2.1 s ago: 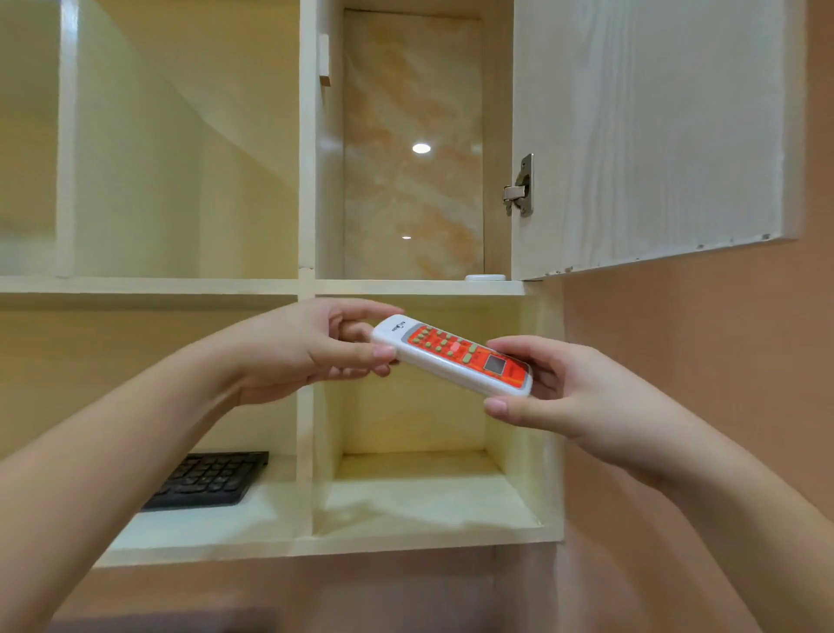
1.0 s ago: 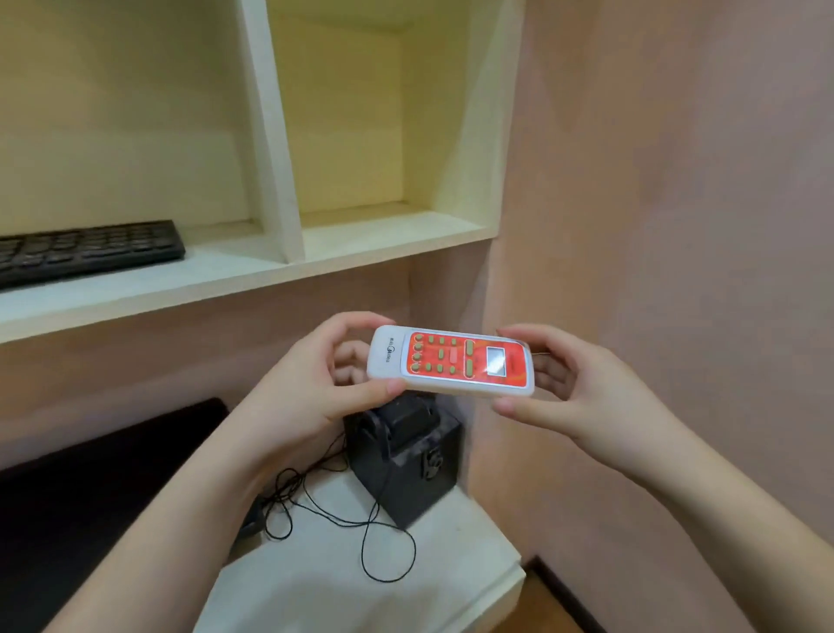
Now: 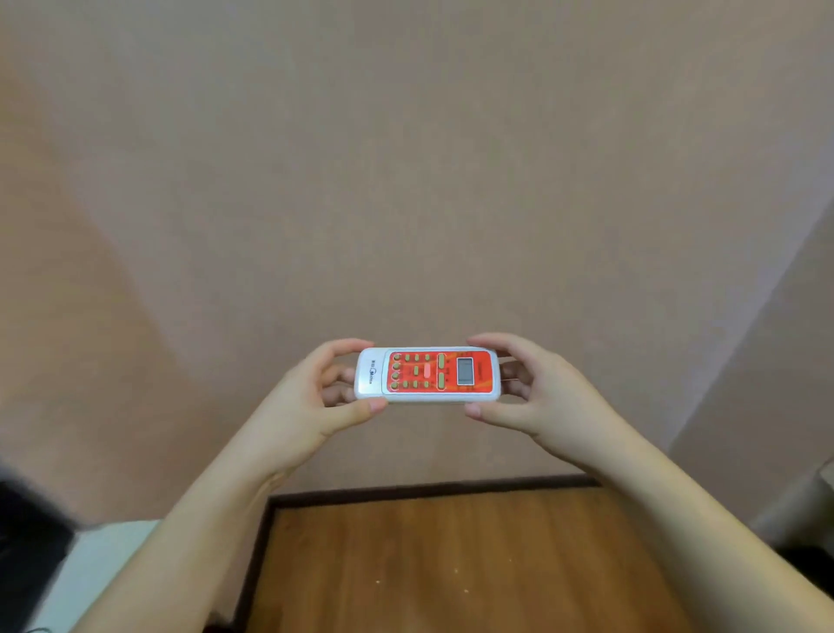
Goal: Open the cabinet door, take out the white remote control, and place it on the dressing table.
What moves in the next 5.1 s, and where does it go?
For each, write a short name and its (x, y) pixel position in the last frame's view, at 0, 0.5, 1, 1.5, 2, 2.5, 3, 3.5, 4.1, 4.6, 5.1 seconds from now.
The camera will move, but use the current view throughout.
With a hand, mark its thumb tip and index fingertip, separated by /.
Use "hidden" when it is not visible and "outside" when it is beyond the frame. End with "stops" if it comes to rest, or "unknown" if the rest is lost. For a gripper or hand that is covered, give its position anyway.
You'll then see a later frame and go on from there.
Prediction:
white remote control with orange panel and logo: (427, 375) (600, 431) (768, 547) outside outside outside outside outside outside outside outside
left hand: (383, 405)/(376, 349) (546, 442)/(554, 388) (696, 526)/(718, 470) outside outside outside outside outside outside outside outside
right hand: (463, 409)/(466, 342) (633, 482)/(659, 414) (797, 618)/outside outside outside outside outside outside outside outside outside

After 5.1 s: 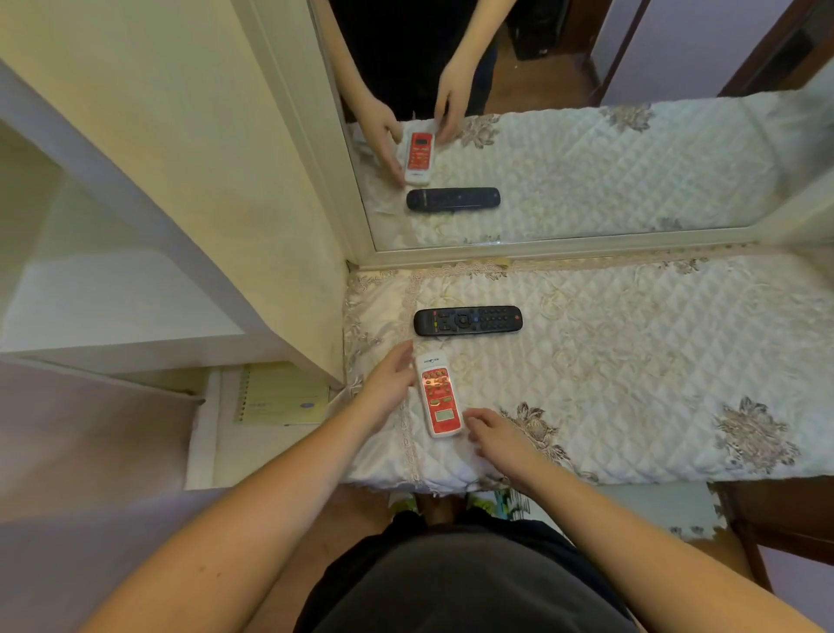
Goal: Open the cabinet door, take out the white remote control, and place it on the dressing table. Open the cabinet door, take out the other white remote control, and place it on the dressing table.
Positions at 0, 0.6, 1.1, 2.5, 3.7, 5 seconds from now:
left hand: (414, 379)/(409, 345) (420, 400)/(422, 372) (411, 411)/(412, 386) (434, 506)/(411, 463) outside unknown
right hand: (468, 415)/(459, 415) (464, 396)/(451, 392) (466, 400)/(458, 393) (474, 469)/(459, 431) outside unknown

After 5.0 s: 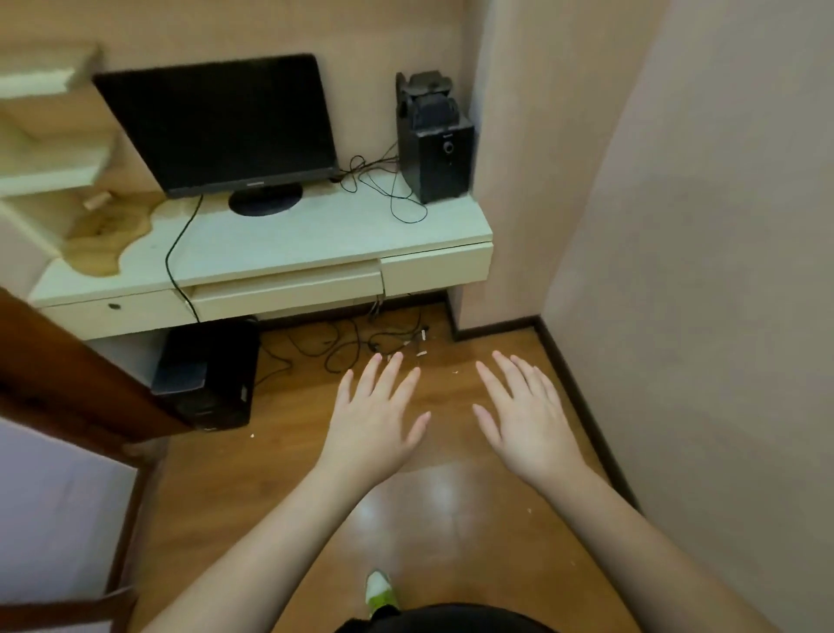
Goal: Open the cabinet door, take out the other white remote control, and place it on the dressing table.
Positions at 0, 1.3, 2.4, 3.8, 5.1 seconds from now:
left hand: (433, 410)/(418, 362) (416, 100)/(405, 91) outside outside outside
right hand: (477, 405)/(483, 365) (447, 118)/(448, 97) outside outside outside

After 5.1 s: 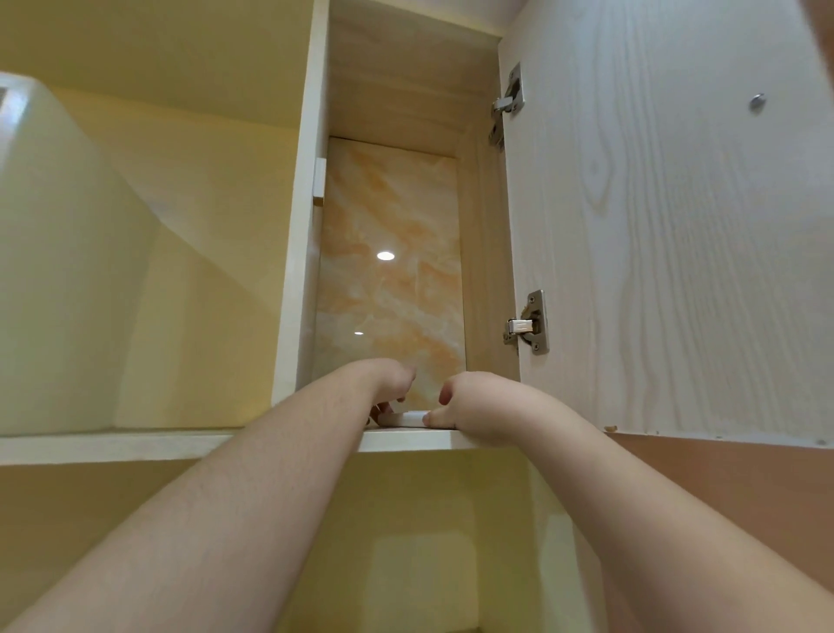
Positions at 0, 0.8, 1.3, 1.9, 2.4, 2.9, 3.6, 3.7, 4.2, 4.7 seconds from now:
white remote control with orange panel: (410, 418) (478, 405) outside hidden hidden hidden hidden hidden hidden hidden
left hand: (414, 363)/(402, 402) (412, 330)/(437, 358) (384, 531)/(427, 607) unknown
right hand: (423, 416)/(448, 405) (475, 404)/(496, 356) outside unknown

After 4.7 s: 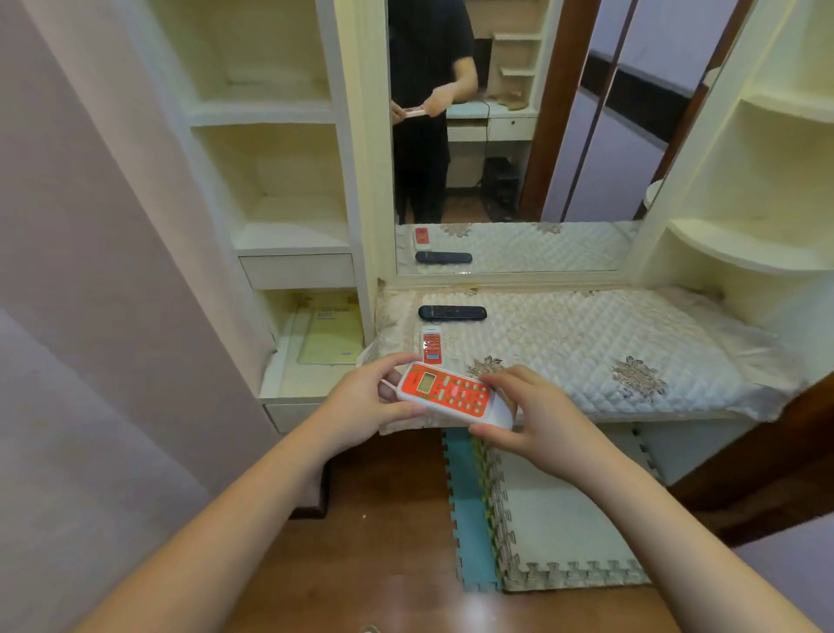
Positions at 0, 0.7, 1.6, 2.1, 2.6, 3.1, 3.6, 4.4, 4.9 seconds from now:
white remote control with orange panel: (456, 395) (448, 351) (483, 351) (477, 349) (473, 348) stops
left hand: (426, 405)/(423, 354) (421, 347)/(427, 310) (473, 337)/(465, 333) (468, 332)/(468, 333) (470, 335)/(470, 336) (471, 337)/(472, 338) (460, 333)/(458, 328) (394, 322)/(389, 312) (409, 334)/(397, 319)
right hand: (468, 424)/(475, 369) (444, 363)/(463, 328) (484, 353)/(497, 347) (483, 332)/(485, 343) (491, 337)/(481, 339) (490, 335)/(483, 336) (494, 331)/(488, 337) (431, 321)/(436, 312) (431, 333)/(432, 318)

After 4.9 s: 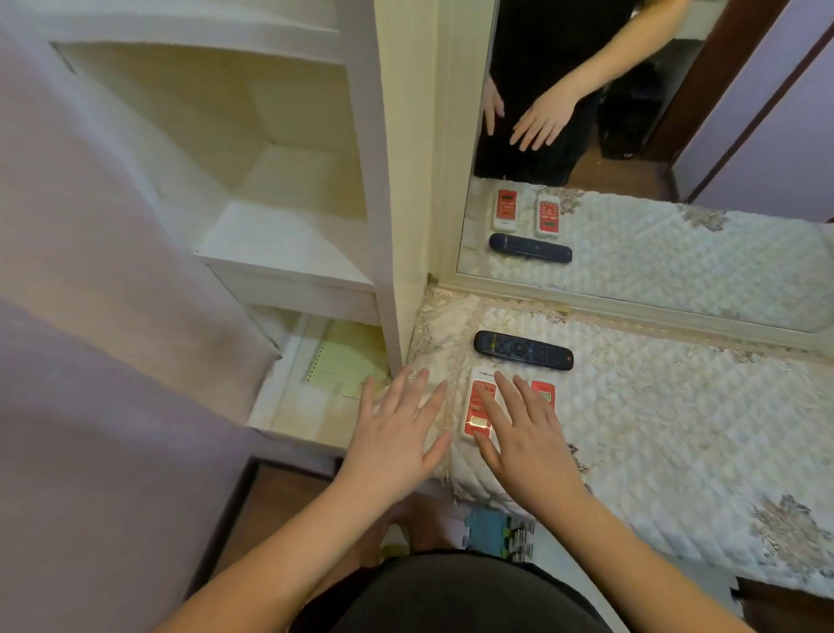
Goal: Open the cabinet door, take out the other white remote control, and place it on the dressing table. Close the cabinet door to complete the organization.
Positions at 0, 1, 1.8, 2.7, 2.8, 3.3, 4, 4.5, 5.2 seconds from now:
left hand: (443, 432)/(434, 389) outside outside unknown
right hand: (479, 434)/(488, 397) outside/(268, 569) outside unknown

